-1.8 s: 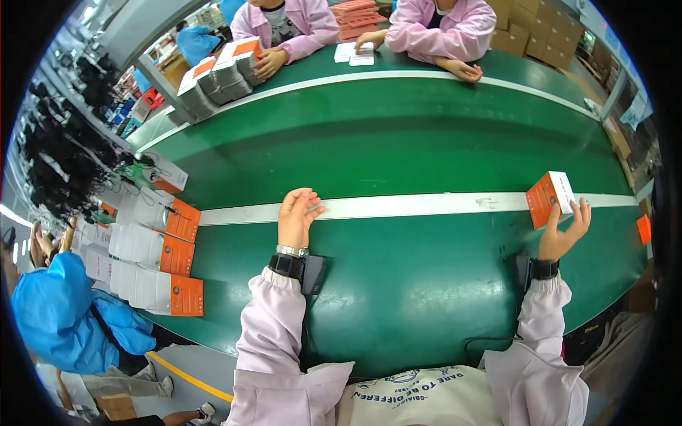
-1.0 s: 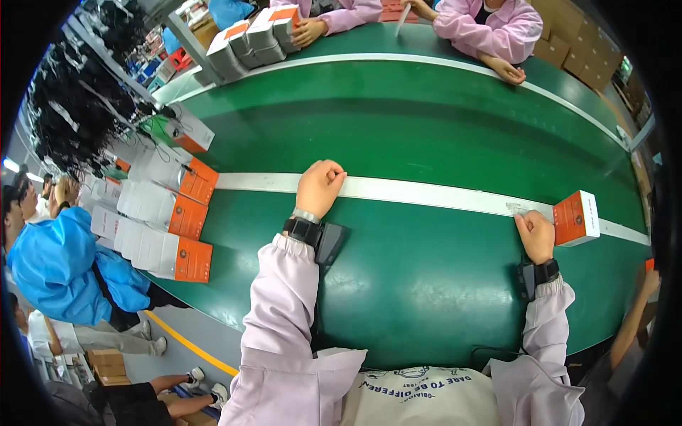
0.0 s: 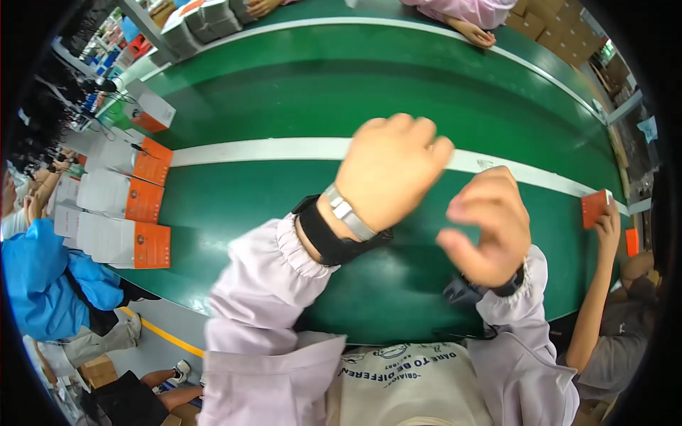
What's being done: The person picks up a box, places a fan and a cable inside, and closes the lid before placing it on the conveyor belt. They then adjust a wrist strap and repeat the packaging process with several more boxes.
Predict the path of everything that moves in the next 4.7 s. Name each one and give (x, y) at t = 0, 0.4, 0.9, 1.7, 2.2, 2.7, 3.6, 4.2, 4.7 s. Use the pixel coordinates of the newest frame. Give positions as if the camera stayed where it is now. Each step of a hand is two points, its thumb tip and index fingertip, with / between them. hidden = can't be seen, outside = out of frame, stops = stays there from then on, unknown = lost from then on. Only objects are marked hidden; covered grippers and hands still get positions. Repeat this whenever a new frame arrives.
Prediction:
left hand: (425, 154)/(421, 148) (404, 269)/(413, 263) (457, 260)/(467, 254) (404, 305)/(399, 300) (427, 298)/(423, 296) (421, 206)/(415, 207) (370, 160)/(364, 158) (413, 168)/(399, 164) (435, 164)/(426, 159)
right hand: (441, 222)/(454, 204) (390, 259)/(395, 244) (404, 197)/(404, 199) (366, 228)/(366, 237) (403, 202)/(393, 214) (405, 230)/(420, 207) (384, 194)/(403, 196) (386, 229)/(408, 223) (391, 227)/(410, 221)

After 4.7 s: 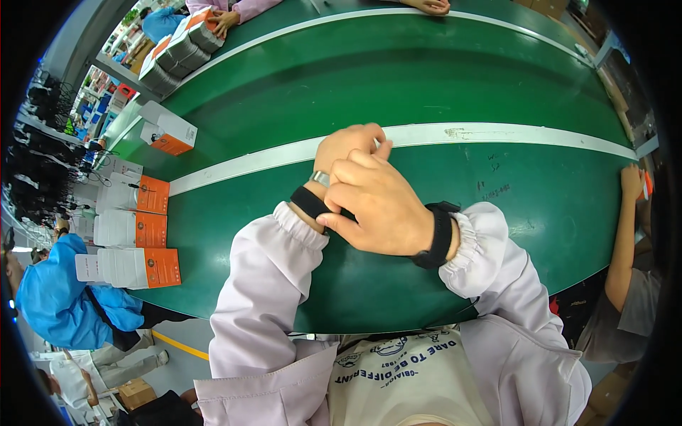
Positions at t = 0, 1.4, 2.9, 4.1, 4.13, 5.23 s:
orange and white fan box: (169, 131) (169, 131) (190, 126) (330, 143) (334, 144) (338, 156)
left hand: (384, 144)/(376, 141) (421, 338)/(425, 330) (197, 130)/(181, 138) (337, 174)/(315, 142) (337, 173)/(316, 143) (339, 190)/(339, 176)
right hand: (329, 217)/(343, 208) (339, 251)/(310, 238) (388, 153)/(387, 157) (368, 181)/(370, 138) (368, 181)/(369, 139) (372, 196)/(366, 172)

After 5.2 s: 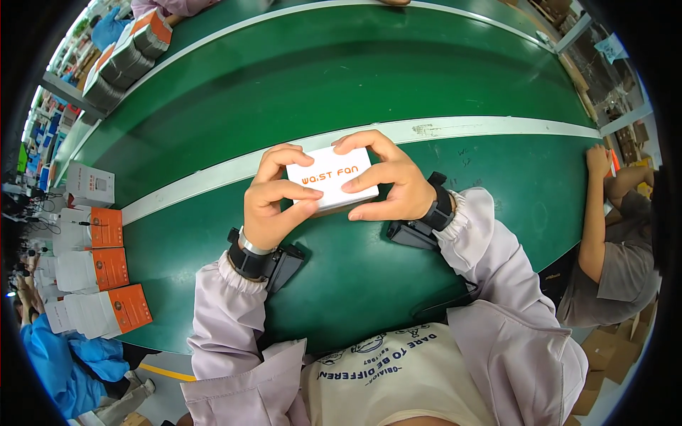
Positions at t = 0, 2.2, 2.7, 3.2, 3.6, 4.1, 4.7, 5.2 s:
orange and white fan box: (332, 180) (520, 131) stops
orange and white fan box: (91, 185) (91, 185) (91, 185) (91, 185) (108, 175) (117, 176) (318, 144) (321, 156)
right hand: (354, 208)/(348, 184) (467, 136)/(467, 138) (467, 137)/(467, 139) unknown

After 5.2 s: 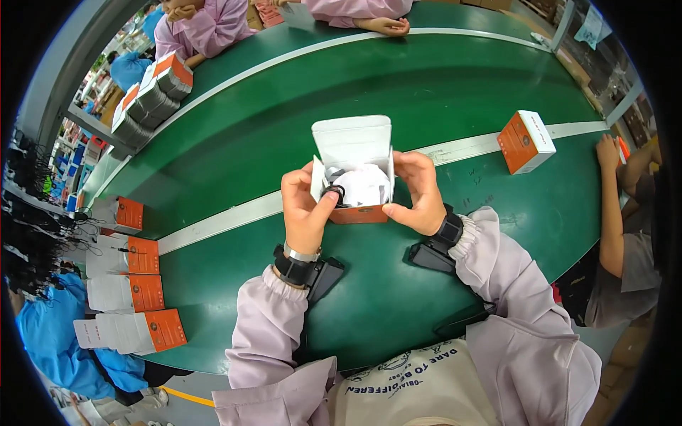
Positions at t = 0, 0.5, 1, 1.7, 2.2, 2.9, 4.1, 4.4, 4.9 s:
orange and white fan box: (355, 183) (354, 179) (354, 170) (358, 181) (360, 191) (361, 196) (634, 175) stops
left hand: (330, 195)/(310, 165) (345, 202)/(336, 182) (339, 190)/(314, 170) (356, 214)/(320, 174) (356, 213)/(349, 196) (348, 206)/(339, 184) (201, 206)/(204, 204) (200, 206)/(204, 204) (165, 209)/(157, 218)
right hand: (385, 211)/(394, 154) (381, 208)/(374, 174) (380, 206)/(379, 167) (382, 214)/(390, 178) (381, 217)/(374, 202) (379, 225)/(372, 214) (469, 157)/(470, 157) (465, 164)/(468, 165) (467, 165)/(470, 167)

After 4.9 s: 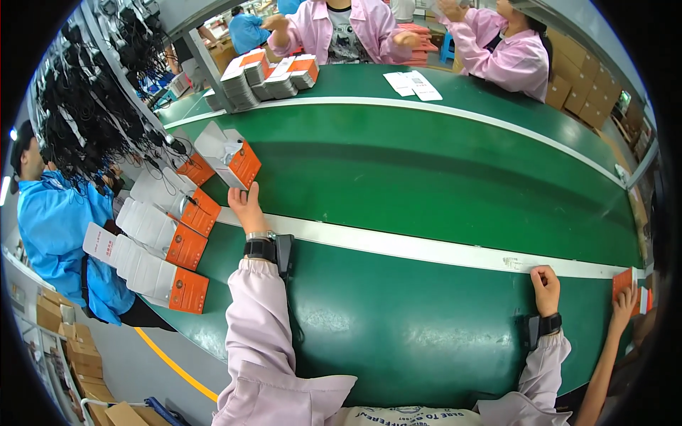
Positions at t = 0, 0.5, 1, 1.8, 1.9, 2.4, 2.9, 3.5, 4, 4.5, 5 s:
orange and white fan box: (233, 161) (236, 160) (423, 227) (487, 289) (486, 292) (489, 303) (487, 305) (483, 307) (503, 269) (587, 272) (632, 299)
left hand: (252, 183)/(235, 185) (249, 171)/(222, 175) (401, 261)/(385, 213) (456, 296)/(457, 274) (457, 296)/(457, 274) (458, 309)/(459, 285) (451, 306)/(458, 300) (450, 298)/(461, 279) (385, 226)/(383, 210) (313, 201)/(313, 198) (312, 202)/(312, 198)
right hand: (534, 272)/(535, 275) (536, 273)/(537, 276) (473, 283)/(488, 261) (466, 291)/(479, 278) (464, 294)/(478, 281) (462, 312)/(487, 287) (465, 310)/(473, 300) (455, 314)/(470, 306) (485, 286)/(526, 246) (588, 276)/(607, 284) (535, 273)/(536, 269)

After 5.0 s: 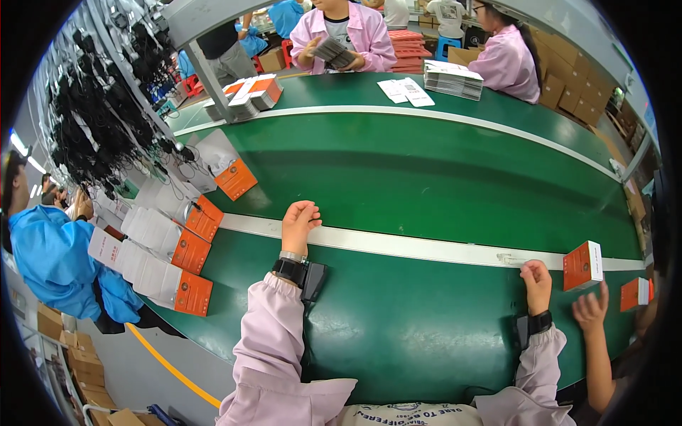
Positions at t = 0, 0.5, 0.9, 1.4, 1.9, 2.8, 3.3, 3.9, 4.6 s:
orange and white fan box: (229, 171) (230, 171) (235, 174) (433, 255) (473, 266) (482, 268) (483, 265) (481, 277) (452, 280)
left hand: (310, 205)/(310, 201) (233, 185)/(216, 190) (244, 179)/(225, 178) (417, 289)/(406, 234) (432, 279)/(418, 242) (427, 275)/(437, 266) (431, 274)/(434, 253) (429, 304)/(431, 279) (435, 293)/(437, 287)
right hand: (530, 269)/(531, 265) (525, 269)/(526, 270) (526, 264)/(526, 266) (445, 300)/(470, 263) (445, 277)/(474, 253) (436, 302)/(454, 264) (441, 288)/(450, 266) (446, 297)/(474, 275) (444, 300)/(454, 291)

